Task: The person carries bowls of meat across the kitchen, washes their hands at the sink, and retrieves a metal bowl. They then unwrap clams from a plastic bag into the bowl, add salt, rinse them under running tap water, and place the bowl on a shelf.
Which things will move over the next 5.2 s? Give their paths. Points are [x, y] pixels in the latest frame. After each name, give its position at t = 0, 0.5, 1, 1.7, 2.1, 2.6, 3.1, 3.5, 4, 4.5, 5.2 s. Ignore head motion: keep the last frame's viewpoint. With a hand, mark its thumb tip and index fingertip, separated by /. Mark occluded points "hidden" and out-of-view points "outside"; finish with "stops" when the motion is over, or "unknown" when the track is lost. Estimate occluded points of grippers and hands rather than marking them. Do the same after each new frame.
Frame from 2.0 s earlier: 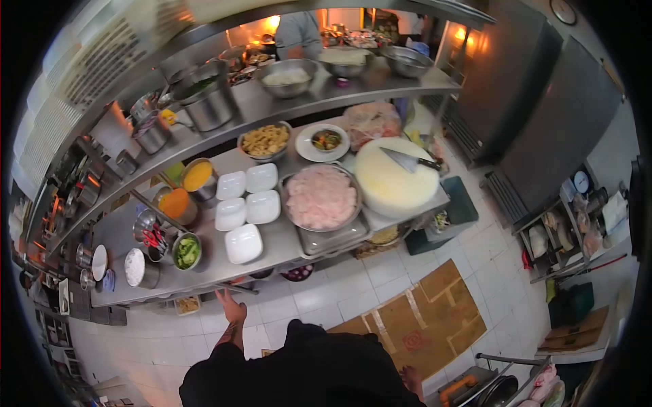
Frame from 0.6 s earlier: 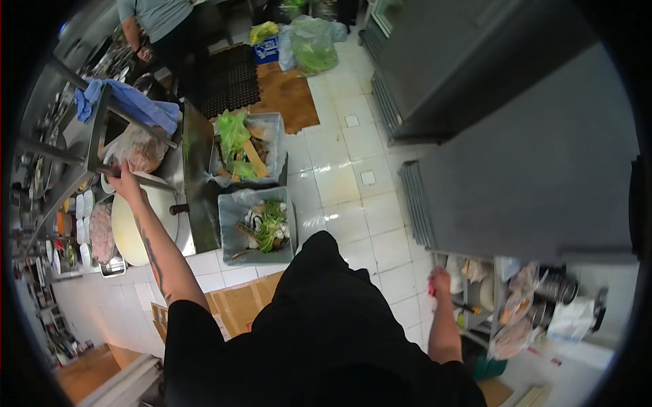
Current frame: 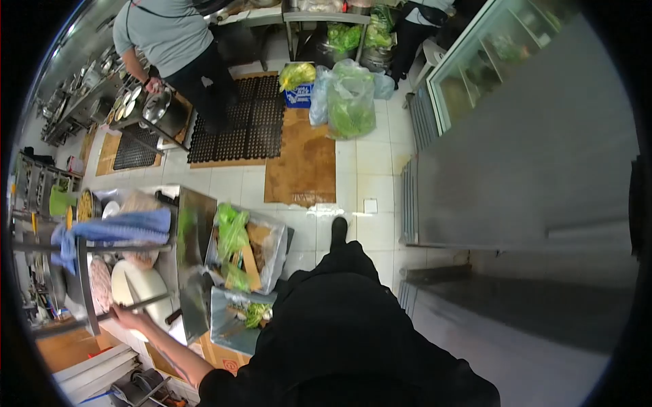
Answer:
left hand: [113, 303]/[109, 302] [118, 307]/[122, 309] [194, 183]/[196, 191] [246, 107]/[242, 110] [235, 82]/[233, 85] [257, 45]/[256, 49] [298, 6]/[297, 1] stops
right hand: [399, 328]/[400, 326] [388, 86]/[388, 82] [372, 98]/[373, 98] outside [354, 2]/outside [355, 1]/outside outside outside outside outside outside

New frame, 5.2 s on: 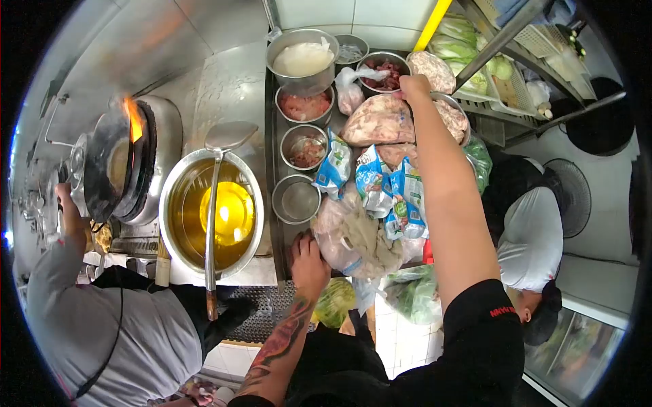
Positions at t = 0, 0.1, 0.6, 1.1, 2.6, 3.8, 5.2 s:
steel bowl of dark red meat: [384, 74] [383, 72] [385, 142] [368, 280] [362, 259] stops
left hand: [324, 256]/[315, 238] [324, 257]/[315, 240] [323, 258]/[316, 241] [318, 257]/[314, 246] [331, 262]/[326, 273] stops
right hand: [401, 81]/[402, 86] [403, 77]/[403, 79] [421, 158]/[425, 160] [394, 290]/[397, 289] [428, 145]/[444, 129] [448, 246]/[461, 214] [451, 235]/[460, 215]

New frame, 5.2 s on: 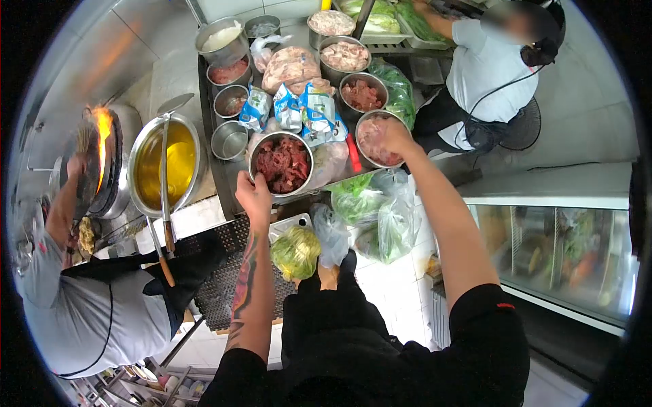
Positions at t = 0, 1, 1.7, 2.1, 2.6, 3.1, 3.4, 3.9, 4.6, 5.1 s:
steel bowl of dark red meat: [281, 164] [281, 164] [281, 163] [281, 163] [281, 169] [278, 178] [279, 178] [280, 176] [281, 175] [280, 194]
left hand: [258, 174]/[255, 181] [257, 174]/[253, 183] [257, 172]/[254, 180] [258, 172]/[254, 181] [260, 185]/[260, 191] [259, 194]/[258, 199] [260, 193]/[260, 198] [260, 190]/[259, 197] [261, 190]/[259, 197] [266, 216]/[264, 219]
right hand: [374, 142]/[379, 123] [379, 144]/[370, 125] [382, 151]/[375, 129] [379, 154]/[375, 125] [376, 149]/[378, 121] [371, 149]/[376, 124] [373, 151]/[381, 123] [377, 144]/[386, 124] [387, 130]/[388, 118] [398, 120]/[396, 111]

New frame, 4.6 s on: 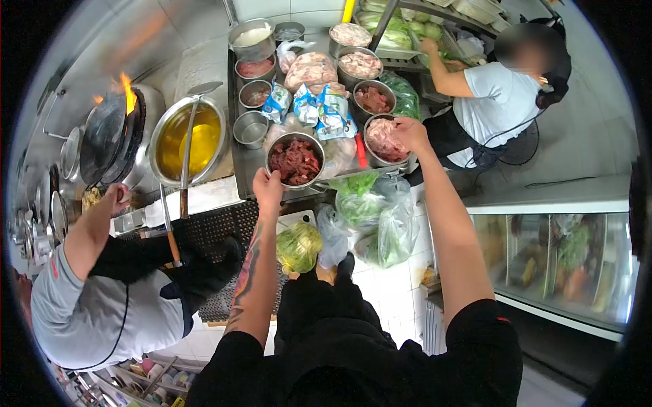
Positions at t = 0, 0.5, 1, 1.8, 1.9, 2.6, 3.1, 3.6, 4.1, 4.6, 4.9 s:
steel bowl of dark red meat: [295, 160] [293, 176] [287, 319] [316, 319] [335, 293] [382, 242] [341, 266] [348, 265] [344, 266] [354, 281] [362, 310]
steel bowl of white meat: [252, 40] [252, 40] [252, 40] [252, 40] [252, 40] [252, 40] [252, 40] [252, 40] [252, 40] [257, 37] [291, 47]
left hand: [276, 171]/[274, 177] [278, 195]/[276, 198] [291, 336]/[284, 330] [315, 337]/[311, 334] [327, 314]/[323, 312] [280, 70]/[278, 68] [264, 44]/[272, 35] [261, 40]/[265, 34] [256, 24]/[255, 21] [245, 37]/[246, 41] [275, 61]/[273, 60]
right hand: [392, 131]/[395, 122] [403, 122]/[402, 114] [422, 157]/[419, 153] [382, 259]/[377, 254] [380, 275]/[376, 271] [393, 261]/[394, 258] [345, 287]/[348, 286] [346, 287]/[350, 284] [343, 289]/[347, 289] [347, 305]/[353, 305] [354, 332]/[358, 336]

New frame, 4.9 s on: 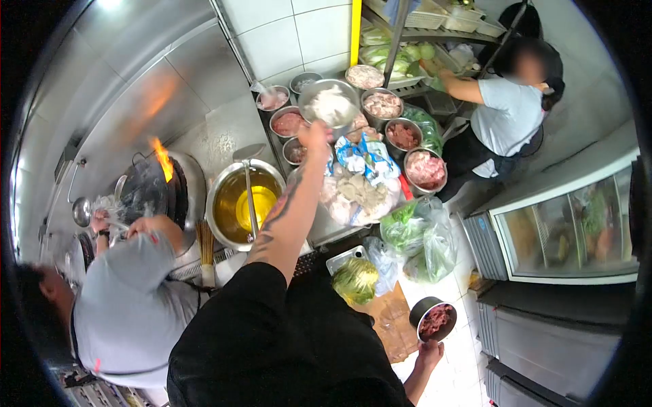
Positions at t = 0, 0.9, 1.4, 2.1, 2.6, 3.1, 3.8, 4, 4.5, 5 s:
steel bowl of dark red meat: [434, 319] outside outside outside outside outside outside outside outside outside
steel bowl of white meat: [329, 106] [510, 316] [522, 385] outside outside outside outside outside outside outside
left hand: [320, 122]/[317, 121] [504, 320]/[510, 313] [525, 381]/[527, 380] outside outside outside outside outside outside outside
right hand: [431, 340]/[435, 342] outside outside outside outside outside outside outside outside outside

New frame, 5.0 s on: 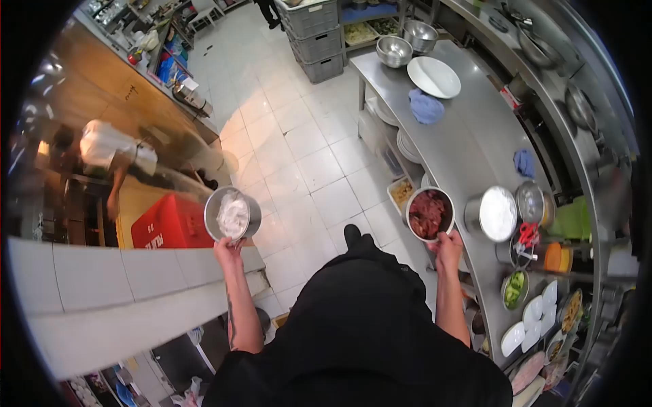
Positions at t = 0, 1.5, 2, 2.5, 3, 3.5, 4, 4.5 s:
steel bowl of dark red meat: [430, 214] [367, 10] [348, 7] hidden hidden hidden hidden hidden
steel bowl of white meat: [232, 215] [331, 3] [361, 23] [377, 12] [387, 5] [388, 8] [388, 8] hidden
left hand: [228, 239]/[225, 232] [319, 6]/[317, 4] [349, 22]/[349, 21] [370, 13]/[367, 11] [382, 6]/[381, 6] [380, 3]/[382, 5] outside [340, 9]/[346, 15]
right hand: [440, 233]/[442, 235] [371, 14]/[373, 15] [353, 10]/[353, 10] [391, 0]/[390, 1] [416, 30]/[415, 32] [408, 16]/[407, 18] [370, 4]/[371, 5] [283, 66]/[290, 64]

